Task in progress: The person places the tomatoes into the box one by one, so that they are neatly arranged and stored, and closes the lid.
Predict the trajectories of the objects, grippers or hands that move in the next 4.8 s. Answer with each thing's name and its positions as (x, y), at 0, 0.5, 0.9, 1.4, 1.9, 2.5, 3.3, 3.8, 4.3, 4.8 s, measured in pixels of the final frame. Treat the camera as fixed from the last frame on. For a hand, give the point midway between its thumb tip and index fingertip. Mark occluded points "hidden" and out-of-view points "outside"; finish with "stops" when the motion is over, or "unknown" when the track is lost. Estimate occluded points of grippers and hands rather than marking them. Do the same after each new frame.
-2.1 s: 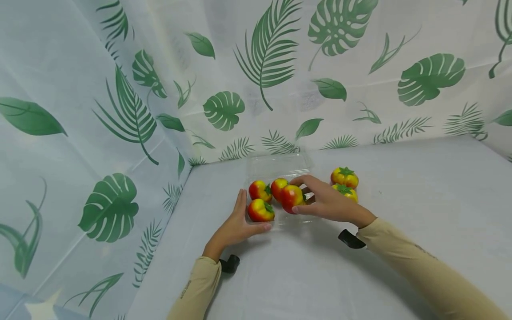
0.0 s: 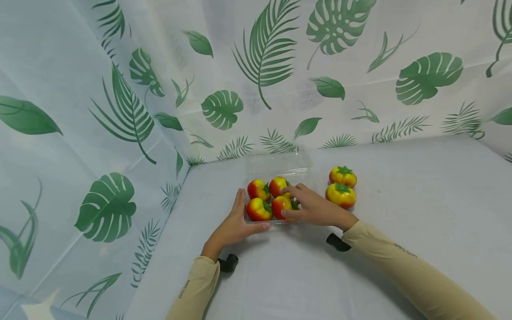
red and yellow tomato: (342, 176) (342, 176) (342, 176) (342, 176) (342, 176) (342, 176) (344, 175) (347, 167) (341, 160) (325, 164)
right hand: (290, 204) (295, 195) (305, 180) (323, 163) (342, 158) (347, 167) (345, 173) (347, 161) (342, 155) (330, 160)

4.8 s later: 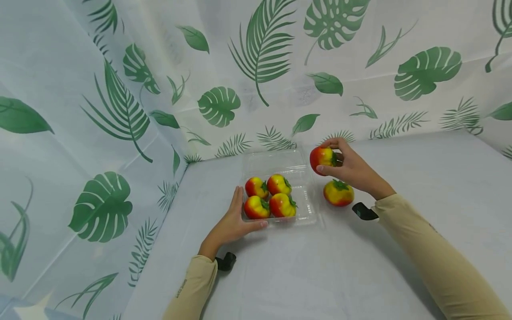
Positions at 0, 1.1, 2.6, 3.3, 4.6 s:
red and yellow tomato: (323, 161) (301, 178) (299, 184) stops
right hand: (328, 157) (307, 177) (306, 183) (312, 170) (339, 191)

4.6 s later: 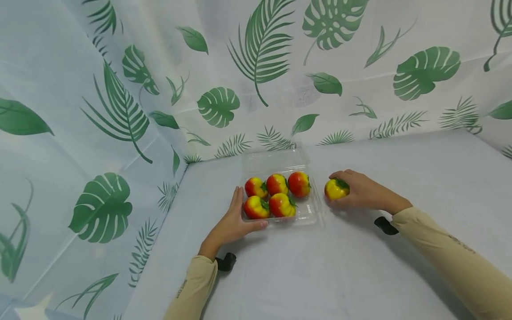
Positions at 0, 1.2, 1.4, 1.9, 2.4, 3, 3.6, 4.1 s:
red and yellow tomato: (337, 190) (323, 179) (318, 180) (307, 189) (305, 197) (305, 200) stops
right hand: (338, 191) (323, 179) (320, 180) (312, 189) (308, 197) (308, 200) (310, 196) (316, 167)

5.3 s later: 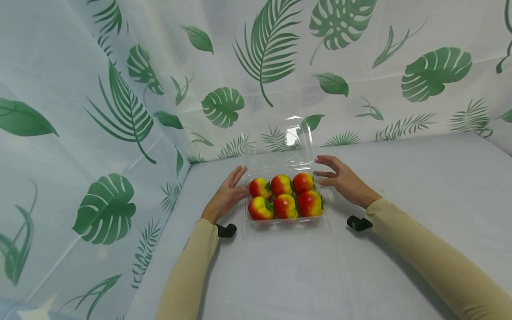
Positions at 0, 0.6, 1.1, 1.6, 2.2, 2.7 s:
clear plastic box with hinged lid: (282, 178) (284, 182) (287, 195) stops
left hand: (252, 176) (255, 177) (253, 184) (251, 210) (254, 216) (254, 217)
right hand: (325, 168) (327, 169) (331, 175) (328, 178) (336, 192) (337, 202)

